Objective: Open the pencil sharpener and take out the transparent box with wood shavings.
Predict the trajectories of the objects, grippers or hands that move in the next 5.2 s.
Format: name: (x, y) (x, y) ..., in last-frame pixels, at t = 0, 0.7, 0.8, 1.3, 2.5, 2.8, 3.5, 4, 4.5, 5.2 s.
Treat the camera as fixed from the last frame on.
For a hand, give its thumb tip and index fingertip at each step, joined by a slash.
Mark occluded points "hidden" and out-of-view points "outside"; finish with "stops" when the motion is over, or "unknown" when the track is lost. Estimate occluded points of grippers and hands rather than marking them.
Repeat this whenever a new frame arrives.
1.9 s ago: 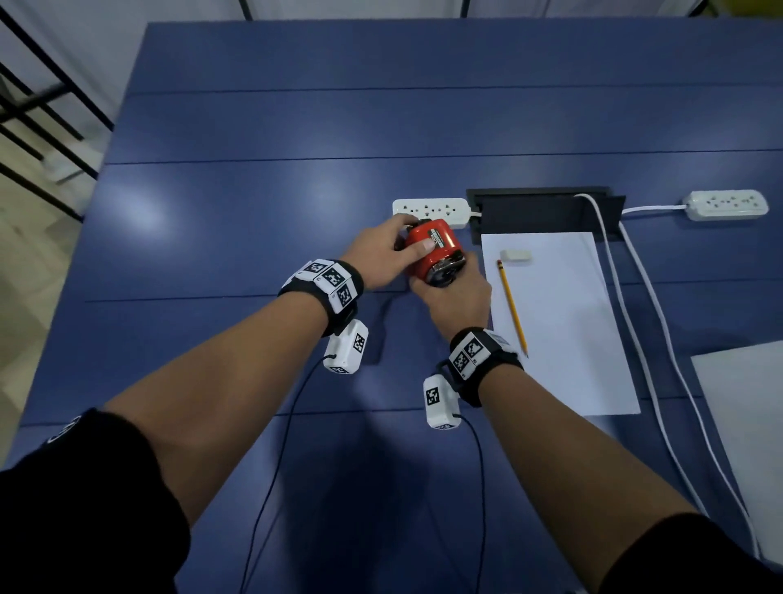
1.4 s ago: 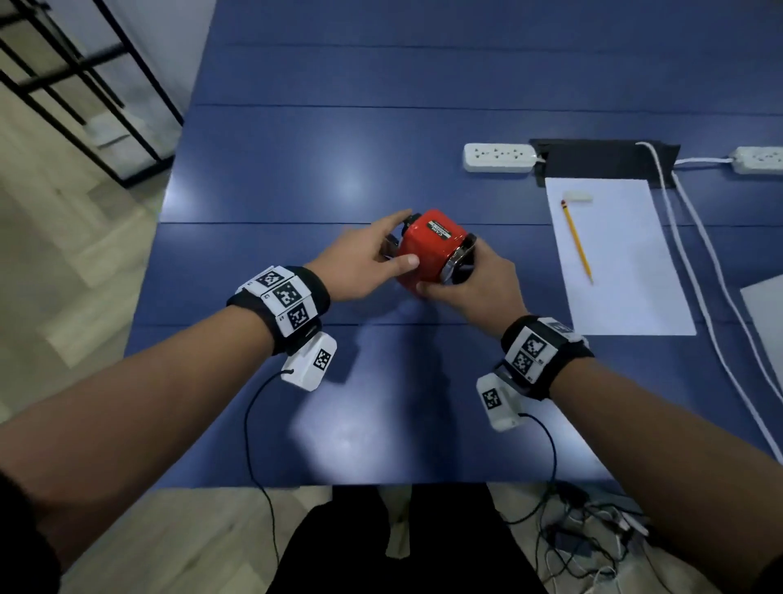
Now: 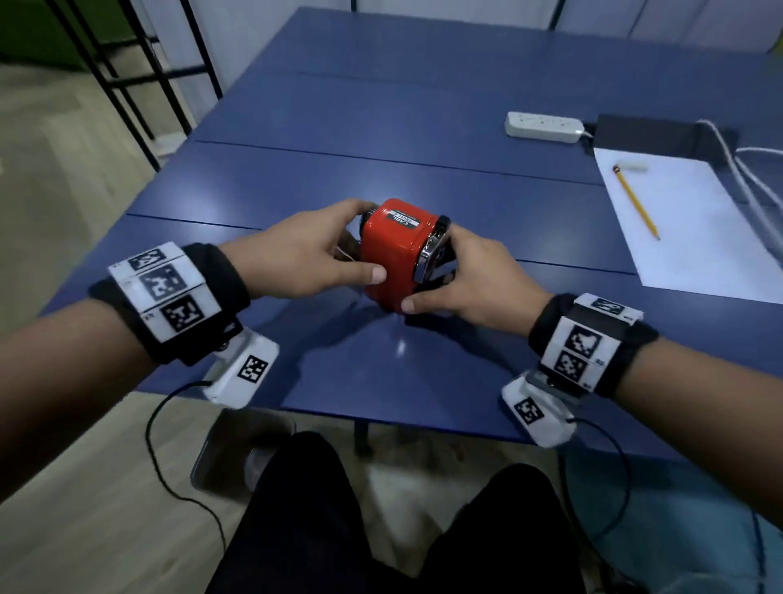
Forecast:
red pencil sharpener: (401, 252) (391, 258) (390, 259) (392, 258) (399, 272) (400, 272) (405, 283) stops
transparent shavings box: hidden (405, 293) (404, 294) (414, 294) hidden hidden hidden (429, 306) stops
left hand: (384, 276)/(382, 209) (379, 315)/(357, 244) (382, 314)/(360, 252) (397, 310)/(376, 262) (377, 315)/(364, 302) (368, 319)/(325, 255) (387, 317)/(423, 243) (387, 316)/(423, 242) (384, 317)/(423, 243) (379, 318)/(416, 245)
right hand: (401, 310)/(419, 245) (393, 320)/(430, 285) (385, 321)/(426, 288) (378, 317)/(426, 284) (408, 331)/(431, 281) (418, 327)/(439, 276) (407, 327)/(443, 281) (411, 332)/(448, 284) (416, 333)/(452, 289) (405, 333)/(448, 278)

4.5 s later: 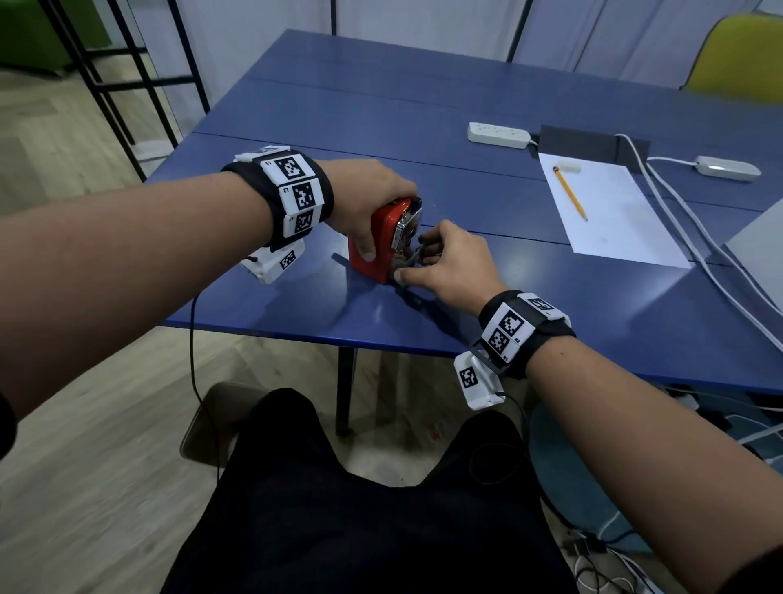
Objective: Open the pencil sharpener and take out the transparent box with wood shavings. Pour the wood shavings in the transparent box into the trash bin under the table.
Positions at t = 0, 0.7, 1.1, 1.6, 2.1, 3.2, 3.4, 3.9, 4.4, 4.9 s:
red pencil sharpener: (388, 240) (388, 240) (388, 239) (386, 237) (387, 222) stops
transparent shavings box: (407, 261) (411, 258) (414, 259) (416, 265) (420, 276) (327, 283) (276, 292) (190, 307) (167, 355) (181, 395)
left hand: (372, 261)/(402, 207) (367, 263)/(396, 208) (365, 260)/(393, 208) (363, 260)/(393, 206) (372, 250)/(405, 182) (316, 309)/(320, 224) (269, 323)/(276, 246) (190, 344)/(185, 285) (165, 393)/(157, 332) (169, 433)/(170, 370)
right hand: (397, 277)/(425, 245) (388, 276)/(421, 238) (394, 274)/(425, 244) (404, 281)/(436, 253) (413, 294)/(444, 263) (330, 314)/(354, 267) (276, 324)/(301, 272) (195, 328)/(230, 282) (196, 335)/(196, 356) (204, 380)/(206, 387)

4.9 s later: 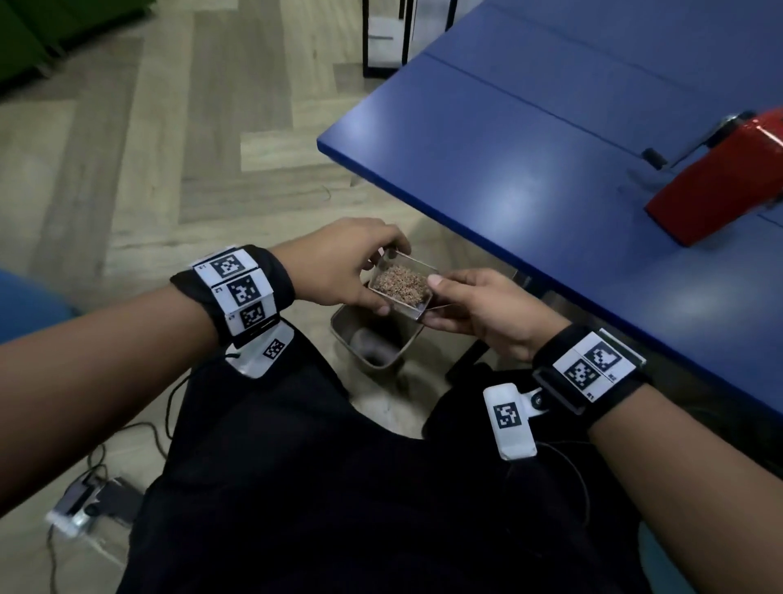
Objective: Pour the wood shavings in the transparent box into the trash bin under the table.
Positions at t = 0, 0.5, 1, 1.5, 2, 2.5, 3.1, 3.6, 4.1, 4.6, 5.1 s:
transparent shavings box: (403, 284) (400, 284) (394, 308) (386, 314) (388, 316) (387, 317) (386, 315) (383, 317) stops
left hand: (388, 316)/(402, 255) (372, 267)/(383, 250) (371, 268)/(375, 263) (359, 285)/(361, 283) (353, 291)/(360, 292) (354, 293)/(361, 293) stops
right hand: (428, 280)/(419, 286) (417, 283)/(409, 288) (404, 306)/(406, 310) (386, 316)/(399, 312) (387, 324)/(401, 315) (387, 325)/(400, 315) (388, 328)/(397, 314) (388, 329)/(394, 316) stops

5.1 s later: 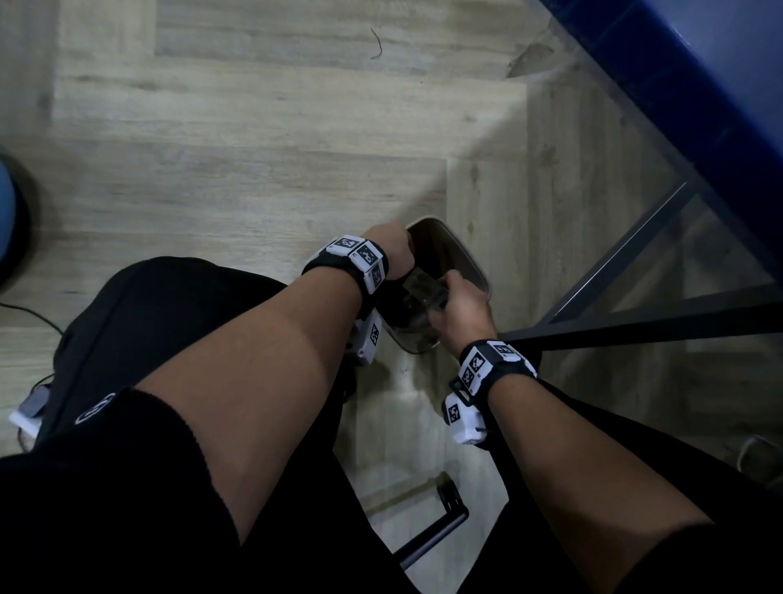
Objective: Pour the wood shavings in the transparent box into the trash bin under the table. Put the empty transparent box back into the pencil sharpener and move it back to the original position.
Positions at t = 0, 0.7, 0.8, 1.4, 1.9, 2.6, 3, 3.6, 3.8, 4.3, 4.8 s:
transparent shavings box: (426, 289) (452, 278) (438, 280) (441, 285) (472, 300) (631, 496) hidden hidden hidden outside outside
left hand: (402, 253)/(405, 252) (399, 253)/(401, 252) (399, 253)/(400, 252) (405, 252)/(410, 249) (457, 251)/(451, 238) (605, 550)/(652, 426) unknown
right hand: (432, 309)/(444, 290) (448, 299)/(465, 284) (439, 307)/(456, 288) (439, 309)/(459, 294) (489, 295)/(492, 305) (709, 498)/(646, 460) unknown

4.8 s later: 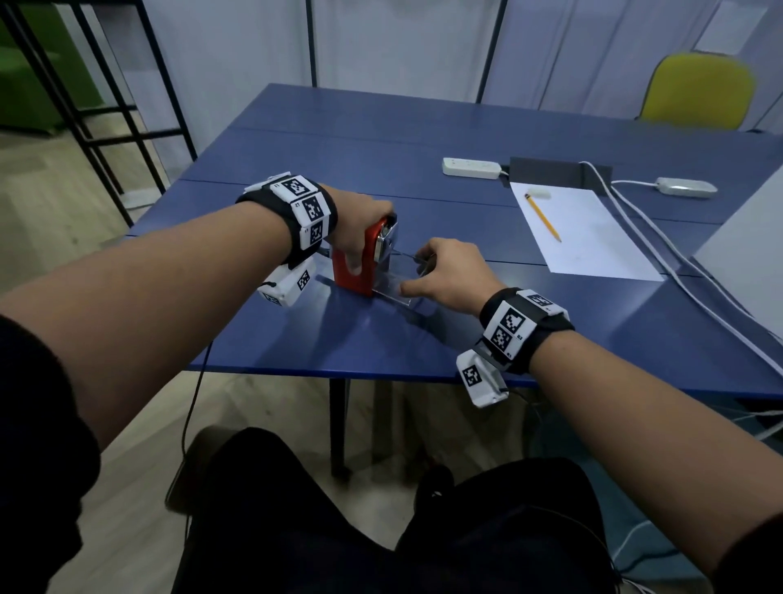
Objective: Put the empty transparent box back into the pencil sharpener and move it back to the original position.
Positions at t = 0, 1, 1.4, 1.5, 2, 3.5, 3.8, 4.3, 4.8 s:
red pencil sharpener: (366, 256) (366, 256) (366, 257) (366, 258) (366, 256) (380, 249) (402, 240) (486, 178) (500, 169)
transparent shavings box: (398, 278) (394, 277) (388, 275) (387, 277) (388, 276) (380, 275) (400, 269) (477, 206) (493, 190)
left hand: (356, 277)/(381, 225) (359, 276)/(379, 226) (358, 274)/(381, 224) (357, 275)/(380, 224) (359, 273)/(379, 224) (375, 259)/(375, 212) (411, 242)/(403, 206) (484, 172)/(475, 146) (452, 213)/(440, 186)
right hand: (400, 288)/(419, 265) (384, 284)/(401, 255) (375, 288)/(396, 259) (385, 294)/(402, 248) (396, 288)/(406, 273) (396, 280)/(405, 237) (385, 268)/(412, 228) (466, 189)/(496, 165) (483, 174)/(514, 154)

